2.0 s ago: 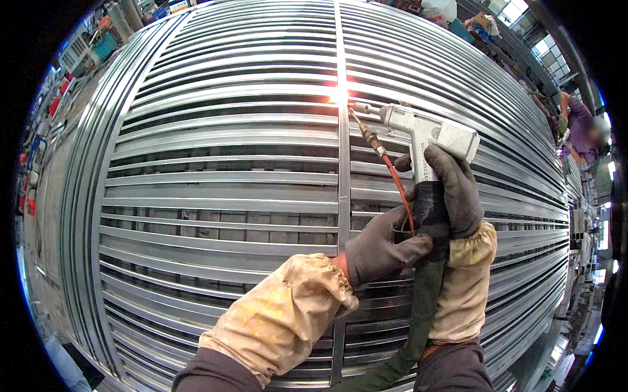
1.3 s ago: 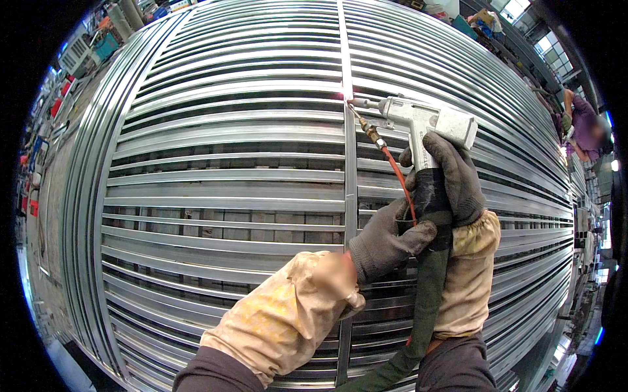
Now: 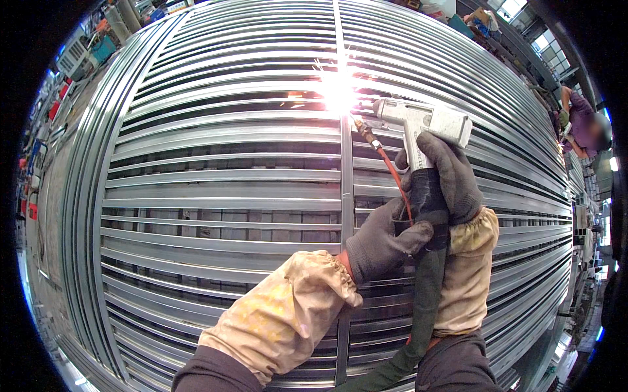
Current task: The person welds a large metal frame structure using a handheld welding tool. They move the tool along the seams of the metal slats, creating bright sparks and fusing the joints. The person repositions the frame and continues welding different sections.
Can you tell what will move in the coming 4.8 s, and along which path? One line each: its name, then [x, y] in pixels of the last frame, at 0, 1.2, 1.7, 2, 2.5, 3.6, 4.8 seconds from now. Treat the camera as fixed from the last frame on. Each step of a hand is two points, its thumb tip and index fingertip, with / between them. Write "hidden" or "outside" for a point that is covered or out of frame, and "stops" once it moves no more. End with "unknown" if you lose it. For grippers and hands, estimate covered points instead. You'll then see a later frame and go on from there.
silver handheld laser welding gun with hose: [417, 132] [430, 136] [426, 133] [425, 133] [422, 133] [423, 137] [422, 140]
left hand: [429, 226]/[431, 210] [439, 236]/[444, 214] [432, 226]/[436, 212] [432, 229]/[436, 211] [432, 226]/[437, 212] [432, 230]/[436, 219] [433, 240]/[439, 223]
right hand: [423, 136]/[408, 144] [435, 164]/[429, 143] [437, 140]/[422, 138] [434, 142]/[420, 140] [428, 143]/[415, 139] [428, 143]/[415, 147] [430, 152]/[416, 148]

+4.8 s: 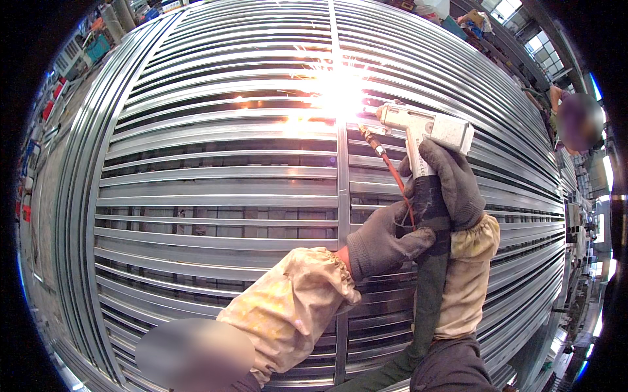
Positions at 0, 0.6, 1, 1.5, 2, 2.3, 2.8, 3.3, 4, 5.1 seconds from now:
silver handheld laser welding gun with hose: [418, 137] [419, 139] [431, 144] [435, 160] [428, 155] [427, 154] [427, 155] [426, 156] [426, 159] [426, 165]
left hand: [429, 234]/[435, 218] [432, 236]/[435, 224] [437, 246]/[441, 236] [438, 262]/[442, 250] [435, 257]/[437, 249] [435, 256]/[439, 246] [436, 254]/[432, 252] [434, 257]/[432, 253] [436, 260]/[435, 255] [434, 268]/[433, 261]
right hand: [425, 148]/[412, 144] [423, 165]/[414, 147] [433, 171]/[426, 154] [445, 182]/[432, 166] [440, 171]/[426, 162] [437, 164]/[422, 161] [434, 169]/[423, 157] [435, 168]/[420, 158] [435, 176]/[422, 164] [437, 173]/[419, 181]

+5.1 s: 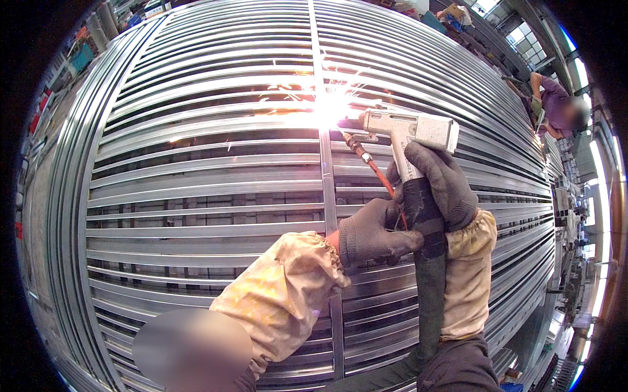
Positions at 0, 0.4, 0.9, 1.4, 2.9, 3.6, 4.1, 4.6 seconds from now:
silver handheld laser welding gun with hose: [402, 141] [403, 142] [404, 142] [421, 131] [396, 123] [395, 124] stops
left hand: [420, 239]/[419, 234] [421, 241]/[424, 228] [421, 244]/[423, 228] [427, 247]/[432, 232] [420, 218]/[421, 207] [419, 222]/[419, 211] stops
right hand: [413, 146]/[398, 157] [412, 148]/[398, 157] [412, 149]/[397, 154] [429, 150]/[415, 138] [404, 130]/[391, 128] [406, 133]/[395, 127] [405, 131]/[391, 131] [407, 132]/[392, 133]

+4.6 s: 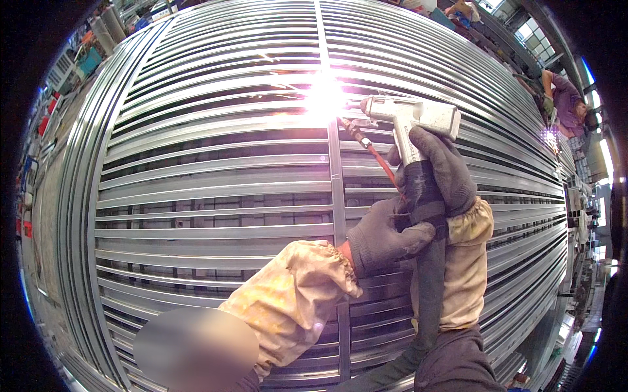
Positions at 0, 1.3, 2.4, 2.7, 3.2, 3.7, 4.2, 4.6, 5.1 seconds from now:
silver handheld laser welding gun with hose: [406, 126] [407, 130] [406, 131] [407, 132] [406, 132] [422, 135] [437, 149] [438, 152] [436, 174]
left hand: [431, 230]/[432, 214] [430, 232]/[434, 216] [430, 236]/[434, 220] [429, 237]/[432, 221] [429, 238]/[432, 221] [437, 250]/[440, 232] [436, 265]/[439, 245] [437, 268]/[440, 244] [444, 282]/[445, 266]
right hand: [417, 131]/[403, 132] [417, 134]/[401, 137] [415, 137]/[402, 138] [417, 137]/[402, 140] [419, 140]/[400, 138] [434, 141]/[415, 146] [445, 164]/[428, 161] [449, 165]/[432, 163] [445, 189]/[432, 181]

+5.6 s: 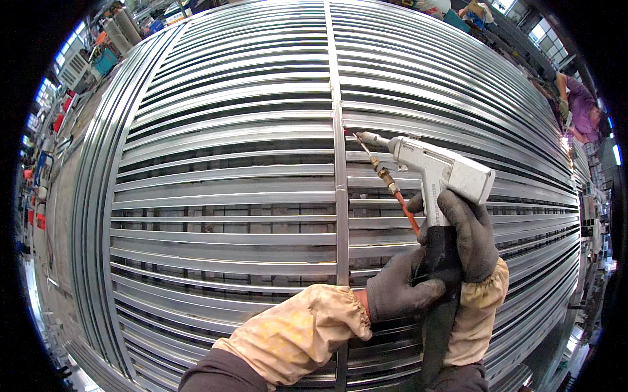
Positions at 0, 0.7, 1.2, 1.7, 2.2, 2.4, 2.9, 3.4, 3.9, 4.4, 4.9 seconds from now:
silver handheld laser welding gun with hose: [436, 180] [396, 104] stops
left hand: [439, 287]/[447, 268] [407, 218]/[412, 207] [405, 211]/[409, 198] stops
right hand: [441, 193]/[428, 187] [405, 111]/[397, 108] [405, 109]/[398, 104] [401, 117]/[398, 105] [402, 112]/[397, 106] [402, 110]/[393, 109] [403, 112]/[395, 108] stops

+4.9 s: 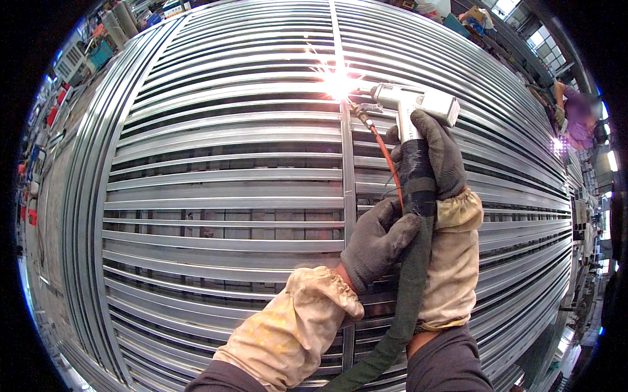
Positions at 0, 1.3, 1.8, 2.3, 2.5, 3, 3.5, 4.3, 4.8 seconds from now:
silver handheld laser welding gun with hose: [408, 112] [408, 111] [407, 112] [409, 113] [410, 113] [411, 114] [427, 113] [446, 154] [445, 189]
left hand: [415, 217]/[418, 207] [406, 218]/[409, 209] [404, 217]/[408, 207] [408, 220]/[414, 211] [408, 221]/[411, 212] [410, 223]/[413, 211] [421, 240]/[423, 212] [441, 287]/[448, 269] [437, 303]/[445, 290]
right hand: [416, 117]/[409, 113] [409, 115]/[396, 115] [408, 113]/[396, 112] [410, 115]/[396, 118] [413, 115]/[399, 117] [414, 114]/[399, 119] [434, 117]/[416, 115] [450, 186]/[450, 162] [453, 204]/[440, 193]

